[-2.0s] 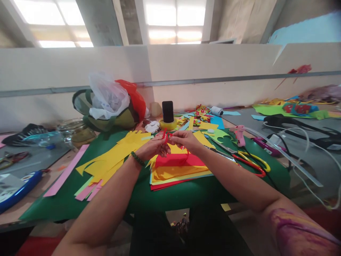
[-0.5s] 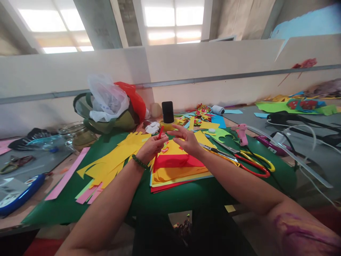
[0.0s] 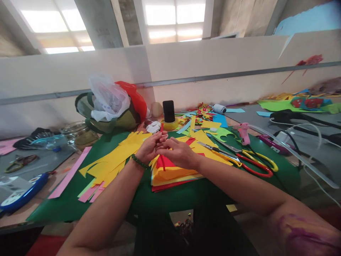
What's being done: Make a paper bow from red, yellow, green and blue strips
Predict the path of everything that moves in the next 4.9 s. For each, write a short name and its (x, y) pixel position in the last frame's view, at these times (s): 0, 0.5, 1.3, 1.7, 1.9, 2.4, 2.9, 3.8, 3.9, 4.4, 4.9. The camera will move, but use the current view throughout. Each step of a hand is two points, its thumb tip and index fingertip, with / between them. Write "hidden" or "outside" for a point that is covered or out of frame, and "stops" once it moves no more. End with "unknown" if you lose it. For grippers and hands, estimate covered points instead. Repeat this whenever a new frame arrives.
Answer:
thin red paper strip: (162, 151) (171, 132) (170, 137) (173, 142) (173, 141) (172, 144) (172, 139) (175, 126) (174, 127) (170, 129) (175, 136)
left hand: (165, 132)/(165, 133) (169, 134)/(170, 136) (173, 138)/(173, 146) (175, 142)/(173, 152) (175, 143)/(175, 150) (177, 146)/(176, 152) (175, 142)/(171, 146) (174, 138)/(172, 136) (178, 140)/(176, 138) (178, 140)/(175, 141) (177, 145)/(174, 146)
right hand: (164, 150)/(156, 154) (165, 140)/(168, 147) (172, 132)/(177, 134) (173, 135)/(175, 130) (173, 134)/(175, 130) (172, 139)/(172, 139) (172, 135)/(174, 136) (173, 132)/(175, 136) (173, 132)/(172, 135) (171, 133)/(168, 137) (172, 133)/(170, 133)

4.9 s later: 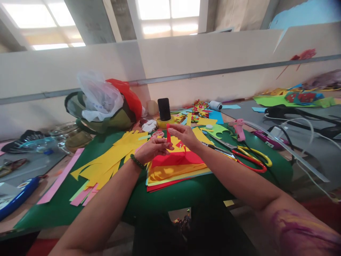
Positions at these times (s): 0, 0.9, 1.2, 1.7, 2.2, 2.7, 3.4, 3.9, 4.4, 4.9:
thin red paper strip: (169, 135) (170, 132) (169, 137) (169, 140) (170, 142) (169, 141) (166, 136) (166, 142) stops
left hand: (172, 144)/(169, 145) (173, 143)/(171, 144) (169, 146)/(169, 147) (168, 148)/(167, 150) (171, 150)/(169, 153) (172, 149)/(173, 150) (168, 139)/(166, 139) (169, 139)/(166, 140) (168, 138)/(167, 137) (168, 137)/(165, 137)

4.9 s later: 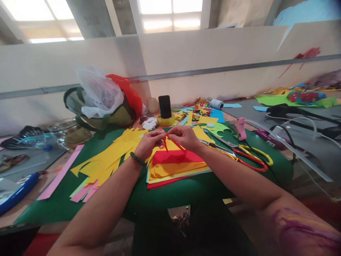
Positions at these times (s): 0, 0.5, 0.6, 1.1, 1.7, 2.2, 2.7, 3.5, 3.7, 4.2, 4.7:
right hand: (168, 134)/(168, 136) (167, 133)/(168, 138) (167, 135)/(168, 139) (168, 139)/(171, 141) (164, 138)/(171, 139) (167, 135)/(170, 139) (167, 138)/(170, 140) (167, 139)/(168, 142) (168, 140)/(167, 142) (168, 141)/(169, 145) (169, 137)/(170, 140)

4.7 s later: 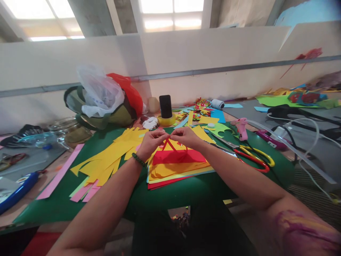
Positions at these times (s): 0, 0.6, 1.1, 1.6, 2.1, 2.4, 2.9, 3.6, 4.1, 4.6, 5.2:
thin red paper strip: (168, 141) (167, 143) (172, 130) (166, 133) (168, 135) (170, 136) (173, 140) (173, 141) (172, 135) (174, 140) (165, 134)
left hand: (172, 136)/(168, 138) (170, 133)/(168, 136) (173, 133)/(171, 135) (172, 132)/(170, 136) (171, 134)/(170, 137) (175, 134)/(171, 139) (177, 136)/(174, 143) (179, 137)/(178, 144) (176, 135)/(177, 142) (178, 138)/(179, 143) (168, 128)/(171, 129)
right hand: (170, 137)/(171, 140) (166, 140)/(166, 141) (171, 132)/(172, 135) (168, 136)/(166, 135) (169, 133)/(170, 134) (171, 131)/(172, 135) (169, 128)/(172, 134) (170, 130)/(174, 134) (173, 122)/(174, 129) (170, 126)/(173, 131) (167, 135)/(171, 139)

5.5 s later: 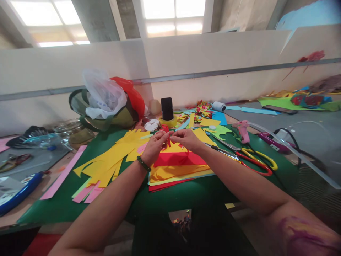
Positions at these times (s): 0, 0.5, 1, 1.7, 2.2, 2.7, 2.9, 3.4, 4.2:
left hand: (173, 132)/(173, 138) (171, 131)/(173, 131) (169, 130)/(172, 130) (169, 130)/(172, 129) (166, 130)/(164, 132) (165, 131)/(163, 130) (164, 130)/(160, 134) (159, 123)/(162, 128) (166, 133)/(162, 126)
right hand: (169, 137)/(173, 142) (165, 139)/(169, 142) (167, 139)/(171, 141) (165, 140)/(169, 142) (169, 141)/(172, 145) (170, 142)/(174, 146) stops

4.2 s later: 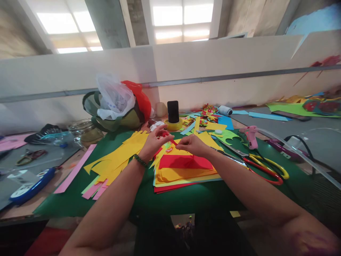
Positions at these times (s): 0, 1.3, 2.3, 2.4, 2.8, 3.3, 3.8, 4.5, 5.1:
thin red paper strip: (170, 139) (176, 141) (175, 137) (176, 137) (182, 150) (184, 161) (184, 162) (177, 160) (178, 159)
pink hot glue gun: (251, 134) (251, 134) (251, 134) (251, 134) (251, 134) hidden hidden (190, 151) (191, 151)
left hand: (173, 135)/(169, 128) (180, 146)/(176, 148) (176, 138)/(172, 141) (176, 140)/(173, 142) (180, 153)/(175, 155) (182, 162)/(176, 161) (180, 163)/(175, 164) stops
right hand: (175, 146)/(177, 151) (178, 142)/(179, 143) (175, 143)/(178, 144) (174, 145)/(176, 145) (217, 150)/(225, 154) unknown

